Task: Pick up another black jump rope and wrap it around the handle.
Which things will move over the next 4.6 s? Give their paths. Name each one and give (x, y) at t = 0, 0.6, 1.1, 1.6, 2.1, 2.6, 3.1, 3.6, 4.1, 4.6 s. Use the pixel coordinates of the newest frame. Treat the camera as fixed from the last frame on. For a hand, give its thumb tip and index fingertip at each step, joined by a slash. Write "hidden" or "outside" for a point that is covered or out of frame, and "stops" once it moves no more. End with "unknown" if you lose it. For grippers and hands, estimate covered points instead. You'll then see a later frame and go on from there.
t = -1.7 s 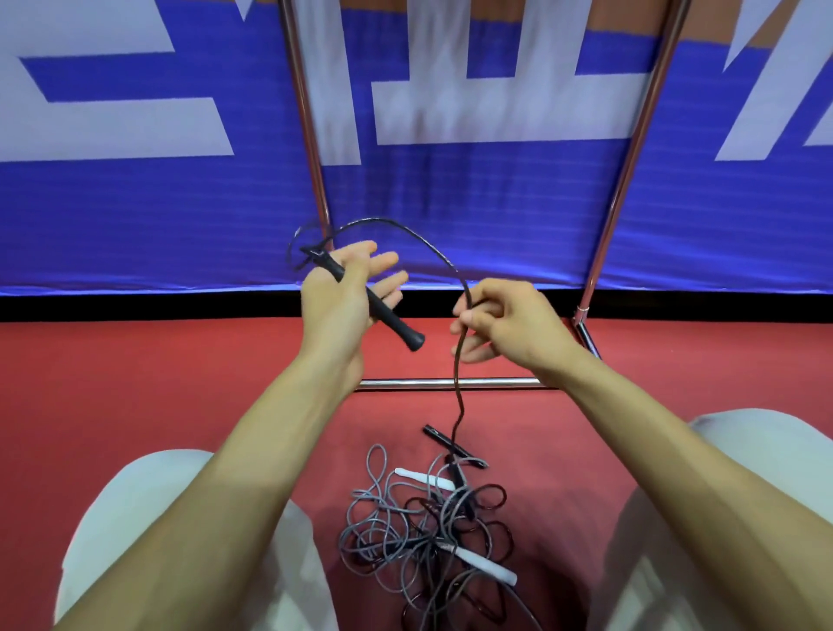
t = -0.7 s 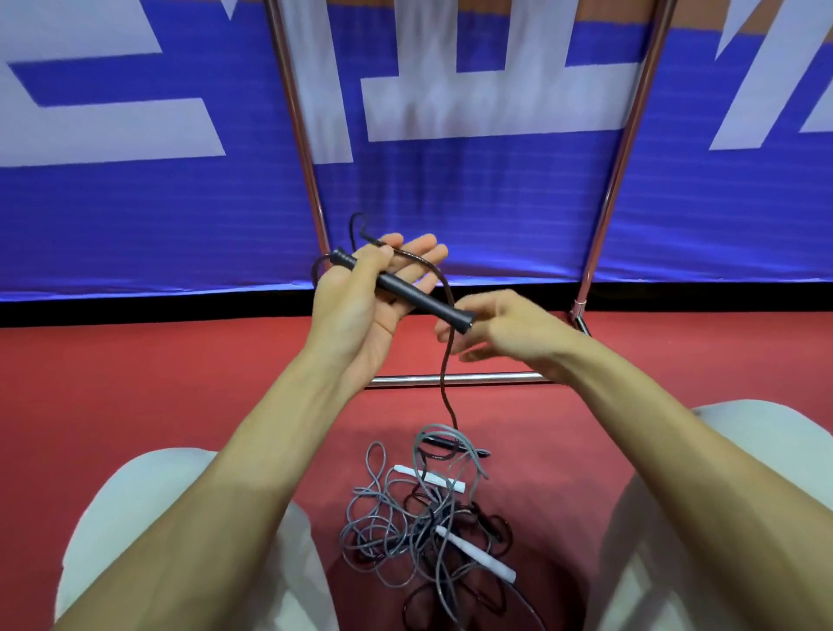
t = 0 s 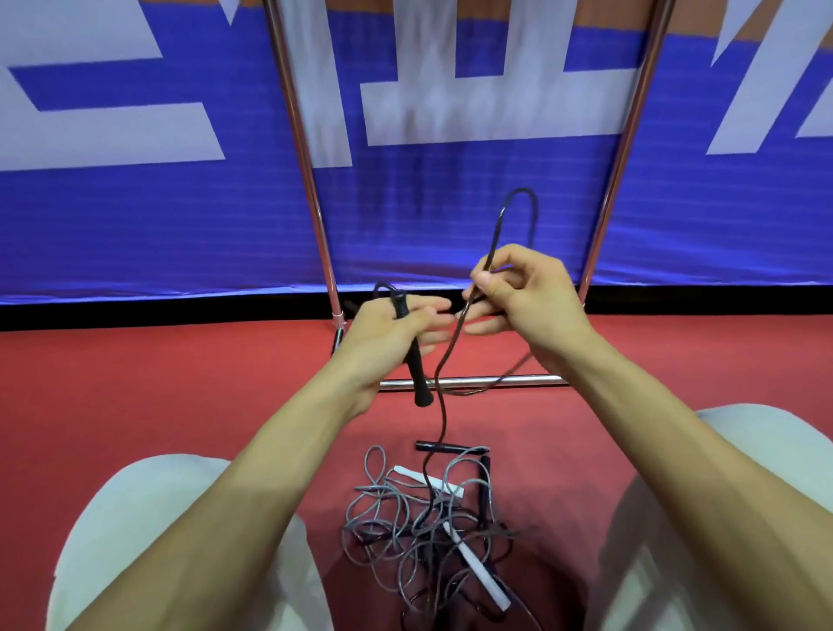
black jump rope: (414, 351) (420, 324) (364, 279) (423, 366) (422, 327) (368, 288) (414, 373) (422, 330) (372, 284) (404, 357)
left hand: (431, 314)/(451, 305) (421, 273)/(439, 275) (332, 233)/(348, 225) (460, 338)/(483, 333) (422, 268)/(437, 271) (342, 242)/(356, 235) (450, 354)/(477, 342) (428, 274)/(448, 277) (341, 240)/(355, 225) (424, 313)/(444, 295)
right hand: (476, 272)/(476, 278) (474, 278)/(460, 285) (435, 341)/(430, 341) (520, 228)/(523, 218) (490, 270)/(484, 269) (445, 334)/(431, 337) (509, 254)/(500, 232) (492, 263)/(479, 266) (451, 354)/(437, 366) (497, 272)/(477, 252)

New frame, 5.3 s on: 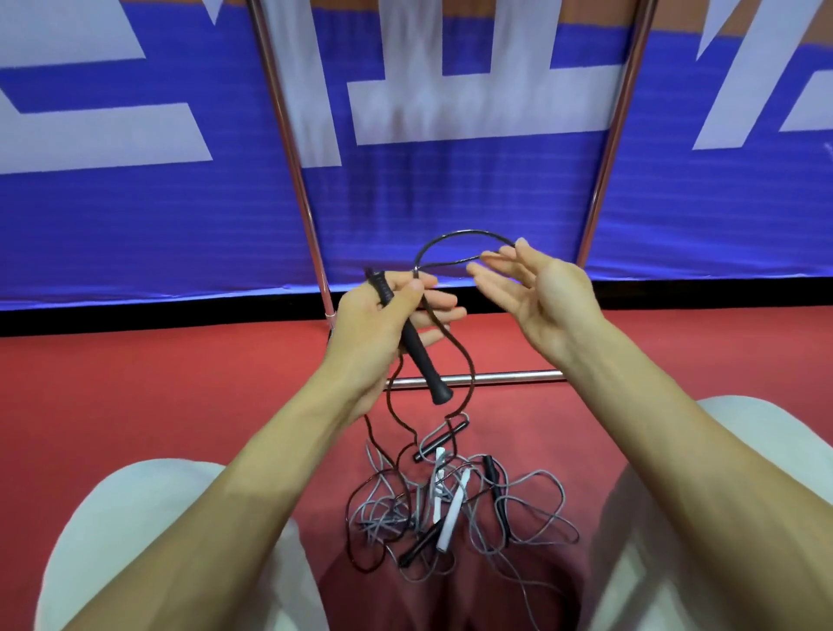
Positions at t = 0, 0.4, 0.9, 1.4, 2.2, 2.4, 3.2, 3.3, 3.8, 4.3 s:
black jump rope: (411, 341) (363, 297) (391, 355) (421, 358) (345, 303) (370, 331) (390, 337) (377, 324) (351, 307) (399, 361)
left hand: (416, 282)/(434, 284) (339, 246)/(348, 242) (415, 315)/(435, 304) (445, 301)/(462, 303) (320, 246)/(329, 228) (379, 273)/(386, 261) (404, 260)/(417, 262) (380, 244)/(391, 246) (328, 238)/(346, 233) (442, 316)/(460, 316)
right hand: (513, 243)/(497, 252) (419, 345)/(421, 353) (482, 260)/(455, 261) (501, 234)/(479, 247) (443, 329)/(432, 333) (464, 288)/(449, 290) (458, 258)/(452, 284) (442, 277)/(434, 306) (438, 319)/(422, 326) (504, 247)/(482, 243)

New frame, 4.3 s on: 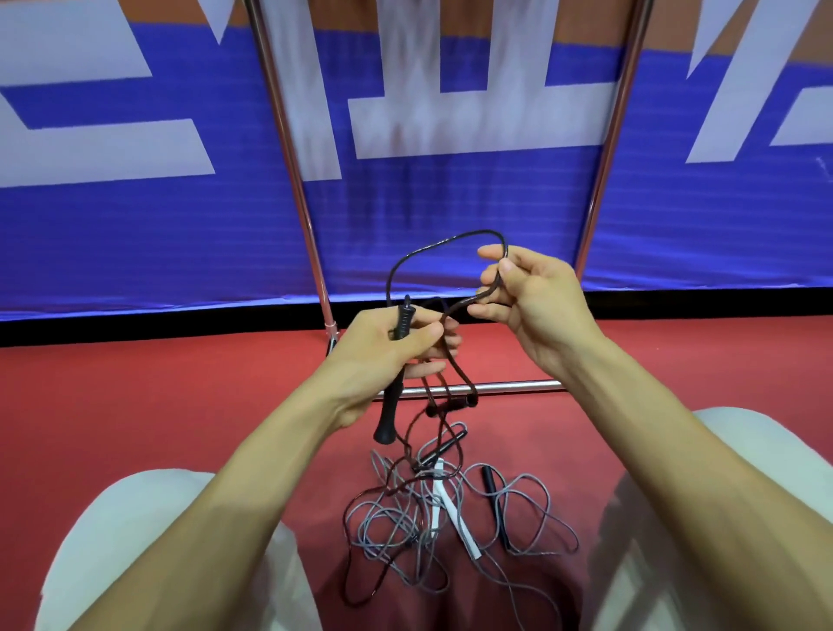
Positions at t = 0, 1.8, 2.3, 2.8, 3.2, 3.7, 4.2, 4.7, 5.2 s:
black jump rope: (396, 372) (412, 346) (403, 331) (422, 335) (427, 312) (385, 268) (306, 261) (355, 281) (464, 357)
right hand: (499, 260)/(477, 257) (435, 289)/(419, 349) (421, 287)/(449, 348) (444, 321)/(454, 332) (462, 266)/(479, 288) (428, 278)/(449, 317) (397, 366)/(401, 375) (426, 363)/(434, 373) (456, 309)/(509, 319)

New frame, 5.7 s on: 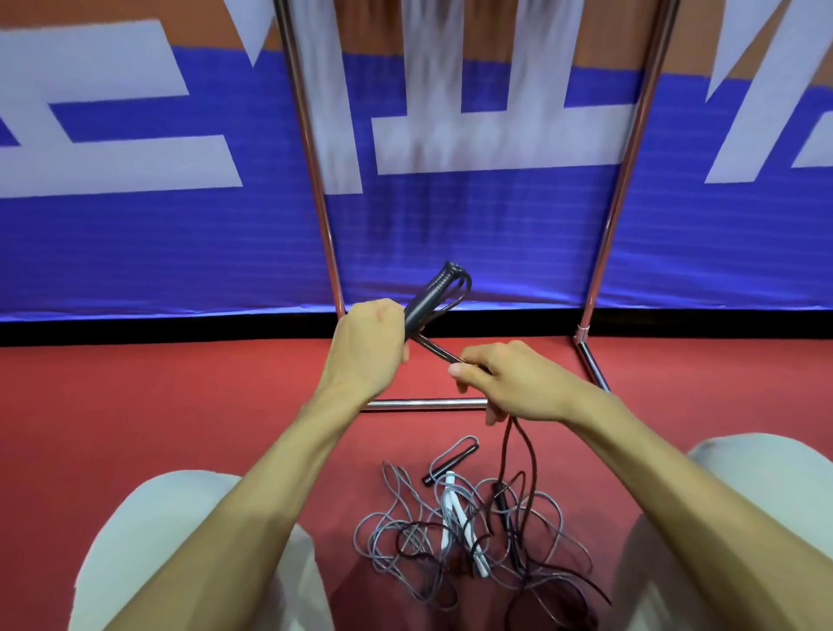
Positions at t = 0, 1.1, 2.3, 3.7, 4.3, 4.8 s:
black jump rope: (426, 304) (479, 375) (445, 379) (421, 321) (436, 342) (439, 348)
left hand: (396, 310)/(406, 345) (481, 403)/(458, 391) (420, 396)/(419, 386) (419, 340)/(402, 329) (410, 374)/(407, 367) (425, 391)/(419, 379)
right hand: (448, 368)/(464, 392) (476, 340)/(483, 354) (476, 386)/(457, 387) (476, 384)/(487, 395) (464, 362)/(468, 283) (472, 335)/(459, 298)

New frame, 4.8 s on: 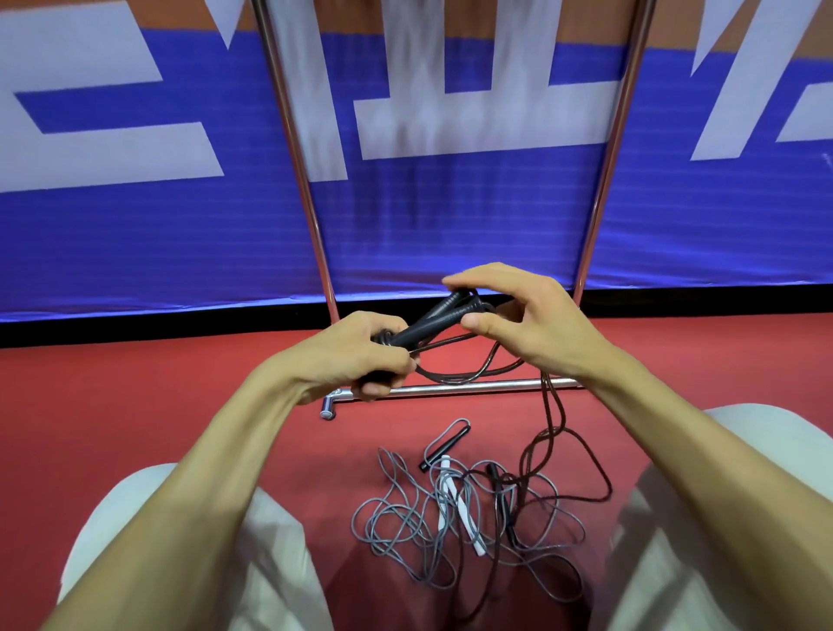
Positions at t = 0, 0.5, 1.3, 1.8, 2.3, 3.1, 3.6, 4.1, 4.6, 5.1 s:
black jump rope: (427, 330) (438, 336) (461, 373) (479, 351) (431, 313) (456, 380) (460, 337) (438, 324) (435, 350) (470, 385)
left hand: (413, 374)/(408, 362) (437, 369)/(420, 361) (456, 409)/(424, 392) (473, 375)/(465, 374) (431, 333)/(416, 324) (447, 417)/(430, 393) (459, 366)/(454, 363) (439, 348)/(422, 328) (430, 375)/(431, 345) (487, 419)/(445, 396)
right hand: (459, 316)/(445, 279) (461, 287)/(462, 313) (457, 333)/(461, 328) (466, 321)/(476, 340) (443, 349)/(468, 373) (453, 344)/(468, 331) (467, 347)/(459, 356) (462, 391)/(473, 409) (485, 351)/(458, 353) (473, 347)/(475, 343)

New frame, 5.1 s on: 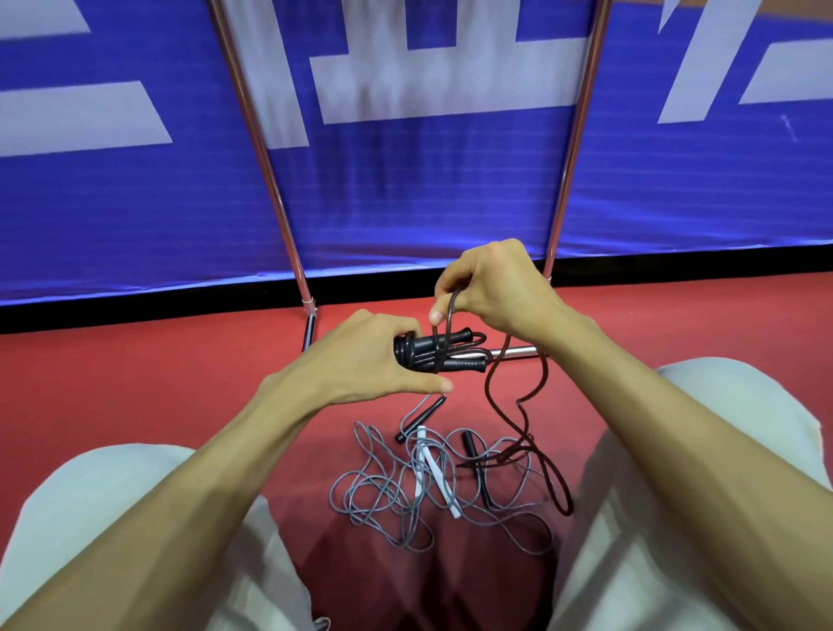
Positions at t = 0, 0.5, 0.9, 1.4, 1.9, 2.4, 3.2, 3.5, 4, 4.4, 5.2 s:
black jump rope: (435, 351) (422, 280) (385, 275) (407, 327) (430, 336) (404, 284) (421, 333) (429, 332) (407, 277) (384, 312) (428, 341)
left hand: (451, 384)/(410, 363) (415, 301)/(416, 253) (390, 297)/(370, 283) (400, 353)/(408, 327) (444, 357)/(406, 354) (416, 301)/(411, 281) (426, 354)/(411, 334) (451, 358)/(418, 346) (418, 294)/(416, 246) (386, 327)/(379, 297) (441, 356)/(408, 357)
right hand: (437, 314)/(439, 309) (431, 290)/(432, 323) (430, 327)/(430, 349) (429, 316)/(420, 312) (426, 318)/(439, 301) (410, 315)/(417, 345) (436, 300)/(419, 302) (419, 292)/(439, 291) (414, 295)/(414, 321) (432, 362)/(446, 366) (427, 309)/(428, 311)

